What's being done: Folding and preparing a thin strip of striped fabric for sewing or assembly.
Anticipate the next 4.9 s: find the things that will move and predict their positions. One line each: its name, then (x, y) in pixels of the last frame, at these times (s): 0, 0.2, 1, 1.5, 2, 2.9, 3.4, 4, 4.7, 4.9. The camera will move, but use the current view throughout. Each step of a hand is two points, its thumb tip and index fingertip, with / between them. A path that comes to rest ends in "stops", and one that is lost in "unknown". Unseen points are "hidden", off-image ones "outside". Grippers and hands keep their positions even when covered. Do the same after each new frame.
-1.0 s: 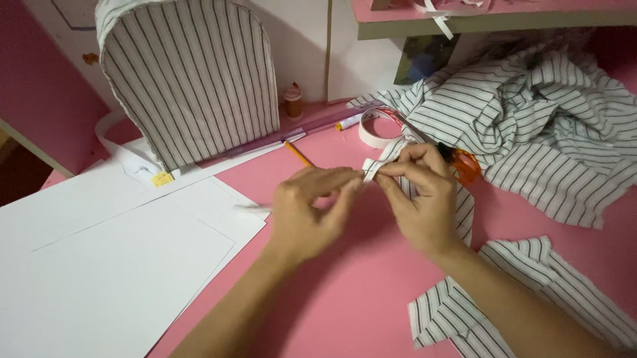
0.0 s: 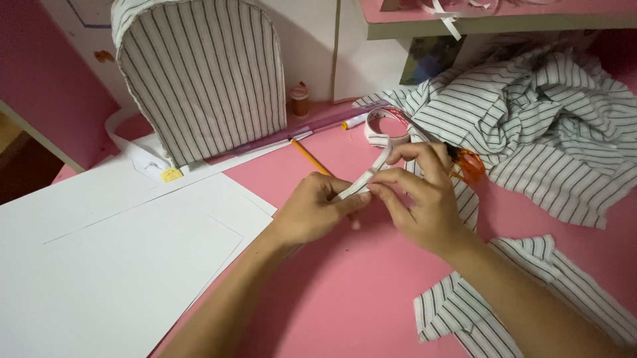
thin striped fabric strip: (355, 187) (340, 185) (296, 156) (299, 149) (351, 182) (357, 186) (351, 179) (351, 174) (338, 171) (354, 179)
left hand: (367, 199)/(363, 222) (345, 196)/(333, 213) (298, 159)/(311, 168) (303, 152)/(310, 151) (362, 190)/(372, 178) (346, 201)/(344, 207) (330, 199)/(326, 205) (331, 190)/(343, 185) (332, 181)/(340, 177) (348, 188)/(357, 184)
right hand: (371, 180)/(374, 179) (414, 155)/(414, 167) (492, 113)/(488, 120) (460, 128)/(459, 125) (388, 157)/(398, 174) (432, 128)/(452, 152) (454, 117)/(466, 141) (470, 113)/(475, 133) (424, 138)/(422, 136) (386, 172)/(384, 166)

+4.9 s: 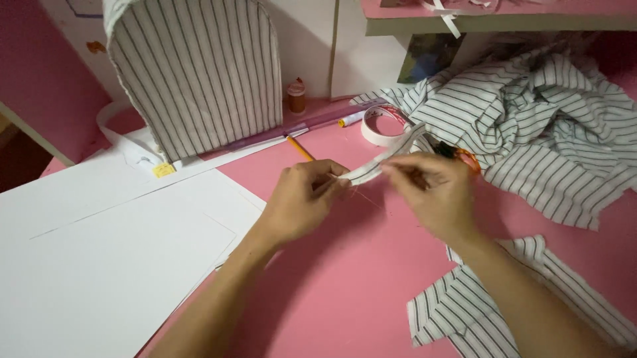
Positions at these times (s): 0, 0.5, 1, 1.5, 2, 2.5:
right hand: (382, 172)/(380, 165) (376, 192)/(378, 191) (376, 195)/(382, 195) (378, 198)/(384, 199) (374, 196)/(382, 197) (370, 196)/(375, 198)

